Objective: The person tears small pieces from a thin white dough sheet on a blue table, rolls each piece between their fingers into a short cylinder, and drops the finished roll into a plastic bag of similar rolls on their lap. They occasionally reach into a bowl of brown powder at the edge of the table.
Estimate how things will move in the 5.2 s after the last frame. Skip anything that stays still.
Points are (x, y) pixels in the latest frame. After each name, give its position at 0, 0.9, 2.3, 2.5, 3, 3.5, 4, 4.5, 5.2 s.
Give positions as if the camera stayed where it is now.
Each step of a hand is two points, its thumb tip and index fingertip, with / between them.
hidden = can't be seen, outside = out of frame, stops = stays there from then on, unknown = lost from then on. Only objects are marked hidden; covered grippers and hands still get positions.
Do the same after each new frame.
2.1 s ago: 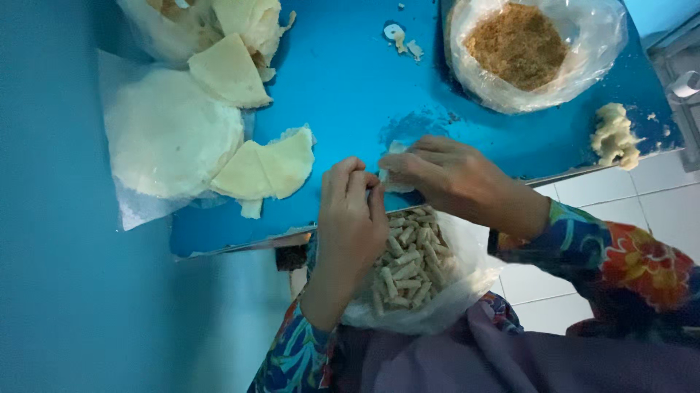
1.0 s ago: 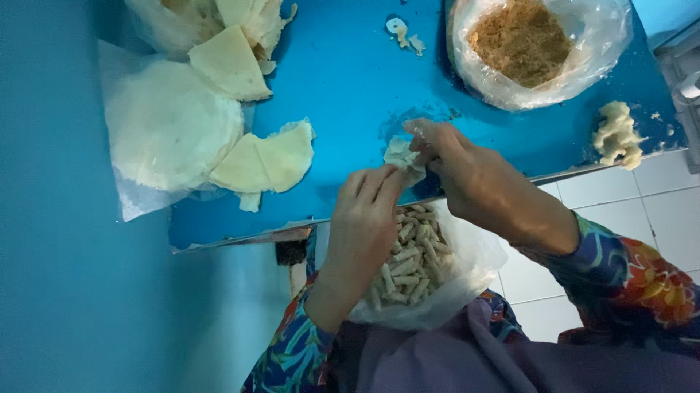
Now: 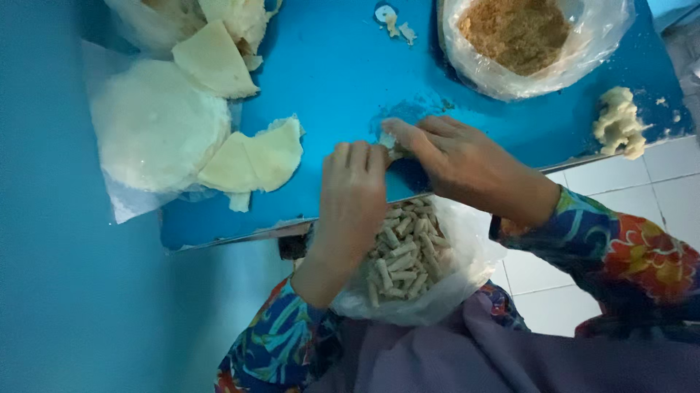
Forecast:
thin white dough wrapper piece: (390, 148) (374, 129) hidden hidden hidden hidden hidden hidden hidden
thin white dough wrapper piece: (277, 153) (277, 153) (360, 137) (373, 150) (378, 167) (422, 71) (402, 160) stops
thin white dough wrapper piece: hidden hidden (359, 140) (370, 150) (371, 166) (154, 119) (145, 88) stops
left hand: (378, 163)/(379, 155) (381, 143)/(357, 108) (360, 167)/(358, 131) (357, 168)/(355, 132) (363, 170)/(362, 144) (241, 157)/(230, 135) (398, 205)/(391, 184) (397, 206)/(393, 180) (377, 183)/(359, 171)
right hand: (420, 161)/(389, 123) (406, 158)/(376, 109) (379, 178)/(378, 105) (385, 150)/(392, 89) (393, 163)/(389, 105) (441, 63)/(459, 13) (439, 164)/(402, 133) (428, 138)/(401, 116) (493, 46)/(489, 0)

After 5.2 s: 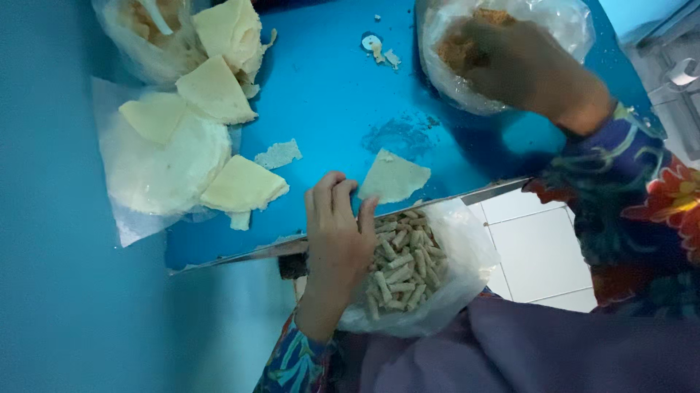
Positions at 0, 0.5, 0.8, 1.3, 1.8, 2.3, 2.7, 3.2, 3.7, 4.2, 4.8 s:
thin white dough wrapper piece: (393, 178) (394, 178) (381, 177) (395, 178) (387, 170) (386, 169) (385, 165) (383, 161) (365, 147) hidden hidden
thin white dough wrapper piece: (153, 117) (153, 117) (153, 117) (153, 117) (153, 117) (153, 117) (153, 117) (153, 117) (153, 117) (246, 134) (387, 189)
left hand: (371, 197)/(353, 186) (368, 194)/(360, 183) (367, 194)/(359, 182) (375, 200)/(373, 183) (382, 206)/(384, 185) (374, 185)/(376, 174) (381, 173)/(374, 173) (373, 190)/(373, 170) (327, 129)/(306, 95) (225, 123)/(231, 127) (376, 175)/(382, 174)
right hand: (470, 68)/(462, 29) (444, 111)/(439, 103) (390, 198)/(373, 173) (430, 170)/(416, 136) (421, 190)/(392, 147) (393, 168)/(366, 123) (400, 164)/(379, 125) (405, 174)/(381, 143) (384, 149)/(357, 110) (418, 174)/(416, 112) (404, 187)/(402, 122)

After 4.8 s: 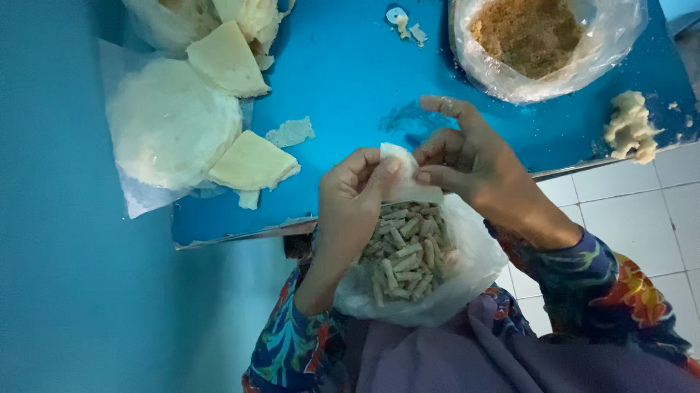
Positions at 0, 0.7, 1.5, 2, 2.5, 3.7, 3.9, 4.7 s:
thin white dough wrapper piece: (405, 176) (410, 156) (411, 160) (409, 158) (411, 157) (393, 167) (386, 165) (400, 166)
left hand: (393, 160)/(400, 159) (378, 180)/(387, 173) (395, 198)/(406, 175) (399, 198)/(408, 173) (394, 198)/(406, 177) (378, 183)/(364, 185) (373, 183)/(362, 184) (386, 196)/(391, 177)
right hand: (423, 175)/(425, 104) (660, 153)/(652, 112) (445, 149)/(392, 138) (437, 147)/(400, 130) (465, 169)/(430, 155) (410, 160)/(410, 146) (391, 179)/(376, 158) (438, 164)/(421, 125)

